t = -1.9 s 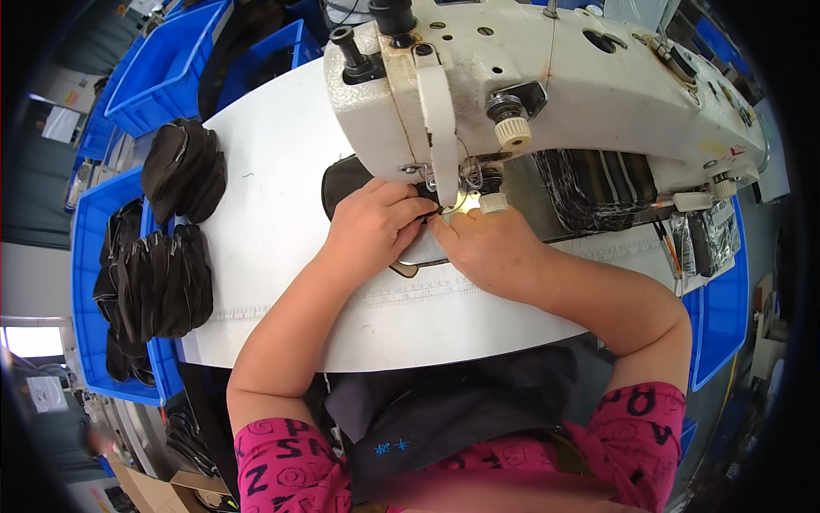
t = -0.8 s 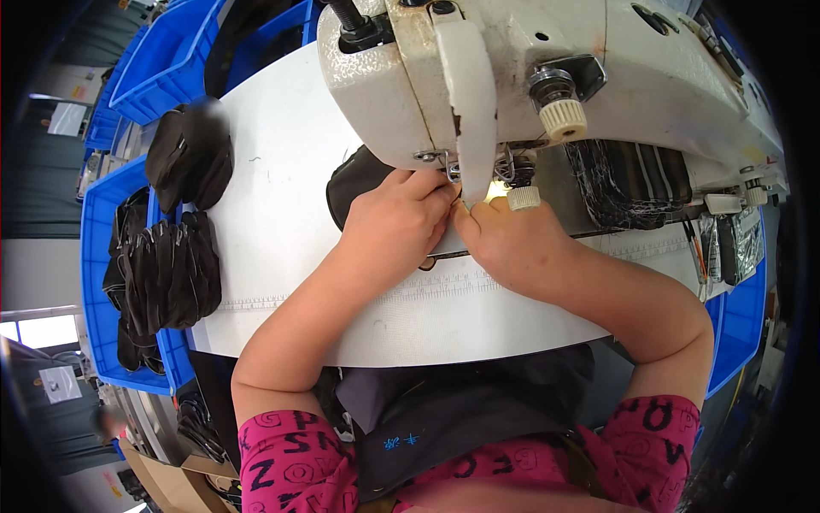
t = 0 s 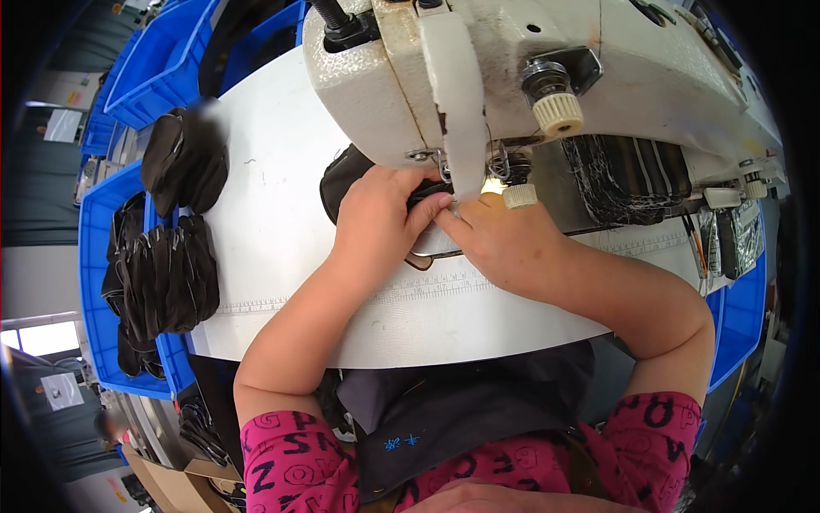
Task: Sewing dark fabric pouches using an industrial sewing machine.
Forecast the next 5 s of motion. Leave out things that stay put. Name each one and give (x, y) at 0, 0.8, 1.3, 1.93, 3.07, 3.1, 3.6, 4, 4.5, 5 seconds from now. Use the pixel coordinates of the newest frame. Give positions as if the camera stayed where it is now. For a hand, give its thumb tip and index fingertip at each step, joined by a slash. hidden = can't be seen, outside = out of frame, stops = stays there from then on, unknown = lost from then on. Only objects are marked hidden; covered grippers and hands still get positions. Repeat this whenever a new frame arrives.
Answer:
dark fabric zippered pouch: (369, 183) (369, 176) (370, 175) (373, 185) (370, 189) (369, 190) (371, 199) (380, 202) (402, 200) (390, 206)
left hand: (430, 196)/(429, 180) (442, 179)/(429, 177) (438, 187)/(440, 174) (438, 217)/(453, 188) (425, 202)/(440, 184) (424, 204)/(441, 184) (427, 222)/(450, 190) (438, 220)/(449, 186) (420, 218)/(438, 188) (432, 232)/(446, 203)
right hand: (472, 237)/(454, 214) (469, 236)/(444, 204) (473, 234)/(451, 208) (475, 244)/(464, 230) (473, 236)/(463, 217) (473, 236)/(464, 217) (480, 236)/(470, 217) (489, 228)/(472, 214) (456, 260)/(446, 244) (467, 273)/(466, 256)

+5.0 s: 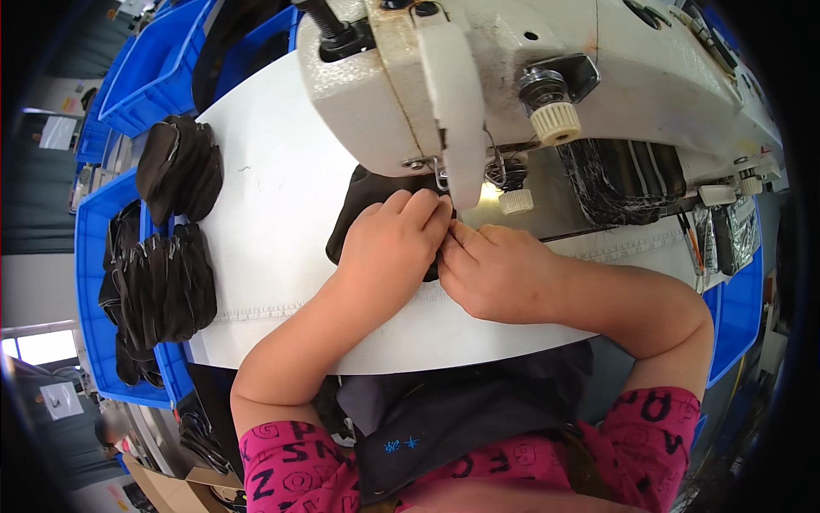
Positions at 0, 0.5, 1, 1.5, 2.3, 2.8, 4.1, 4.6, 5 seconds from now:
dark fabric zippered pouch: (384, 212) (386, 209) (391, 207) (391, 210) (390, 211) (391, 200) (384, 192) stops
left hand: (427, 237)/(440, 207) (432, 230)/(441, 192) (424, 250)/(446, 213) (420, 252)/(442, 218) (429, 239)/(447, 210) (433, 224)/(448, 197) (438, 215)/(442, 200) (435, 230)/(445, 212) (438, 219)/(447, 200)
right hand: (463, 277)/(462, 261) (462, 271)/(461, 255) (465, 286)/(456, 258) (466, 295)/(454, 259) (476, 297)/(458, 260) (478, 280)/(462, 247) (474, 255)/(454, 230) (473, 259)/(459, 236) (478, 248)/(457, 220)

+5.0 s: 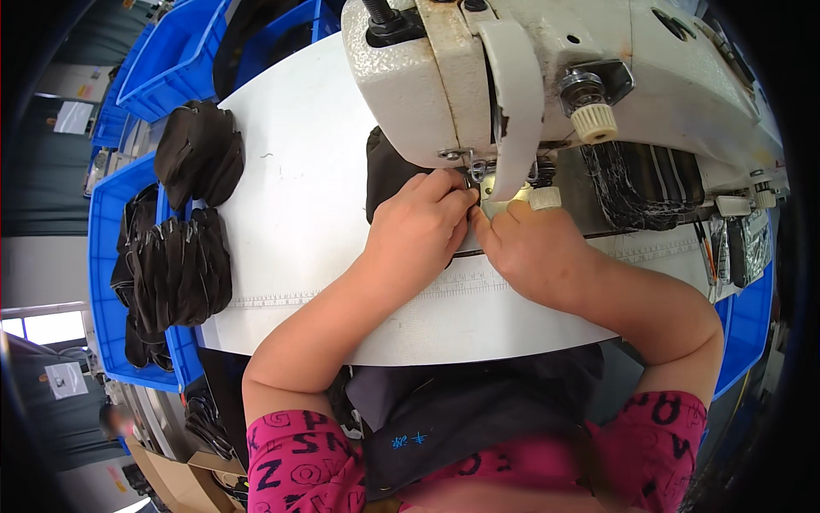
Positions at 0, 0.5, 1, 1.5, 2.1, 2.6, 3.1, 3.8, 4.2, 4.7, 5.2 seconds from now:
dark fabric zippered pouch: (407, 182) (405, 179) (405, 177) (396, 175) (395, 173) (393, 182) (397, 189) (402, 185) (404, 188) (401, 195) (395, 200)
left hand: (461, 214)/(472, 195) (454, 217)/(468, 198) (449, 221)/(468, 198) (456, 214)/(468, 189) (449, 210)/(467, 188) (462, 212)/(471, 184) (441, 194)/(455, 181) (434, 201)/(451, 176) (424, 202)/(446, 181) (436, 231)/(448, 211) (446, 204)/(456, 184)
right hand: (500, 245)/(480, 216) (496, 244)/(475, 214) (498, 247)/(477, 217) (500, 237)/(477, 207) (499, 236)/(478, 204) (499, 229)/(483, 202) (502, 231)/(488, 210) (494, 231)/(483, 215) (472, 269)/(456, 233) (474, 265)/(458, 233) (466, 268)/(457, 237)

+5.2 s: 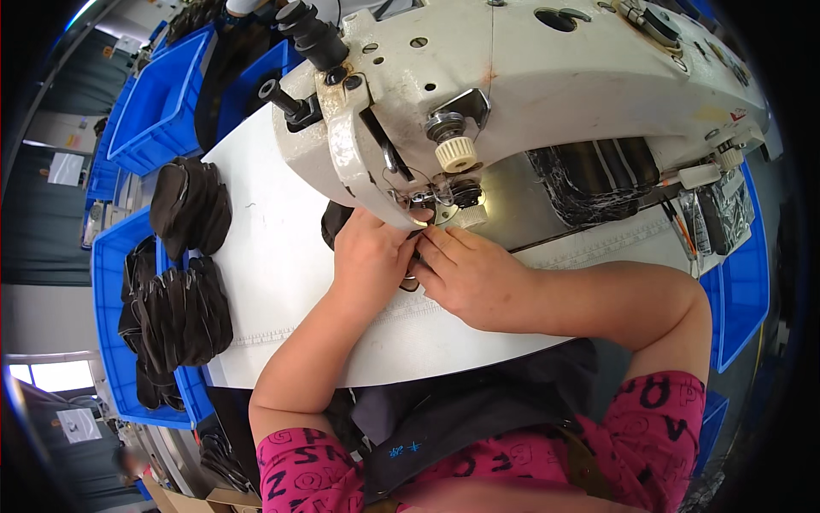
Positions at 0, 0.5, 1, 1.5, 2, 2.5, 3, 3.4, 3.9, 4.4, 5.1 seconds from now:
dark fabric zippered pouch: (364, 235) (362, 230) (366, 224) (368, 223) (372, 229) (372, 230) (370, 235) (373, 235) (373, 236) (373, 233) (388, 261)
left hand: (411, 232)/(416, 212) (410, 238)/(425, 220) (414, 250)/(427, 219) (420, 243)/(429, 219) (425, 248)/(433, 222) (423, 245)/(429, 222) (420, 256)/(431, 236) (421, 258)/(425, 239) (420, 259)/(421, 242) (404, 297)/(394, 266) (378, 244)/(348, 239)
right hand: (438, 288)/(426, 261) (441, 290)/(422, 255) (435, 295)/(430, 258) (454, 278)/(442, 249) (461, 276)/(448, 252) (458, 291)/(440, 261) (461, 296)/(445, 264) (460, 293)/(446, 264) (459, 291)/(444, 261) (450, 276)/(433, 252) (445, 254)/(437, 239)

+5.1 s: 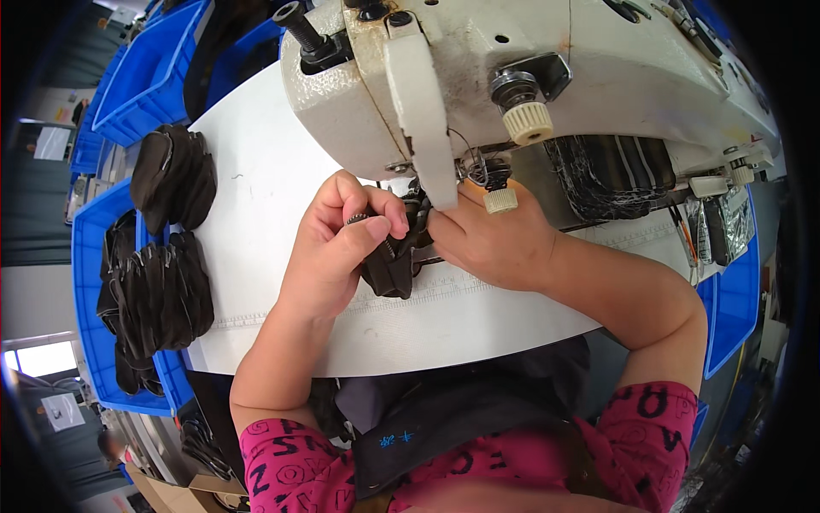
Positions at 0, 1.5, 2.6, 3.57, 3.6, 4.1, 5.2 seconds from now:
dark fabric zippered pouch: (391, 244) (397, 237) (395, 243) (389, 227) (389, 227) (390, 223) (380, 220)
left hand: (384, 224)/(350, 216) (420, 225)/(423, 210) (411, 237)/(432, 216) (424, 236)/(438, 215) (424, 237)/(438, 215) (430, 243)/(437, 213) (423, 234)/(435, 213)
right hand: (450, 239)/(444, 223) (455, 260)/(454, 244) (461, 274)/(445, 244) (461, 275)/(452, 248) (461, 275)/(452, 248) (473, 279)/(460, 252) (461, 272)/(450, 248)

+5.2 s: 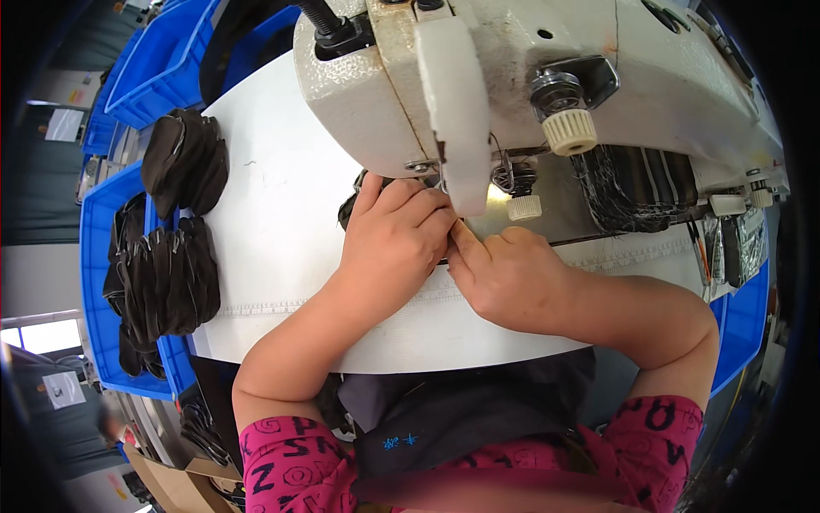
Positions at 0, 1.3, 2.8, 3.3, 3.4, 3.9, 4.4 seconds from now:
left hand: (439, 232)/(452, 211) (440, 222)/(451, 196) (438, 228)/(448, 206) (442, 216)/(445, 195) (441, 211)/(445, 191) (444, 215)/(449, 183) (440, 217)/(449, 195)
right hand: (475, 273)/(465, 248) (476, 264)/(463, 239) (476, 262)/(459, 239) (481, 258)/(466, 232) (481, 257)/(466, 231) (480, 247)/(470, 231) (478, 256)/(471, 244)

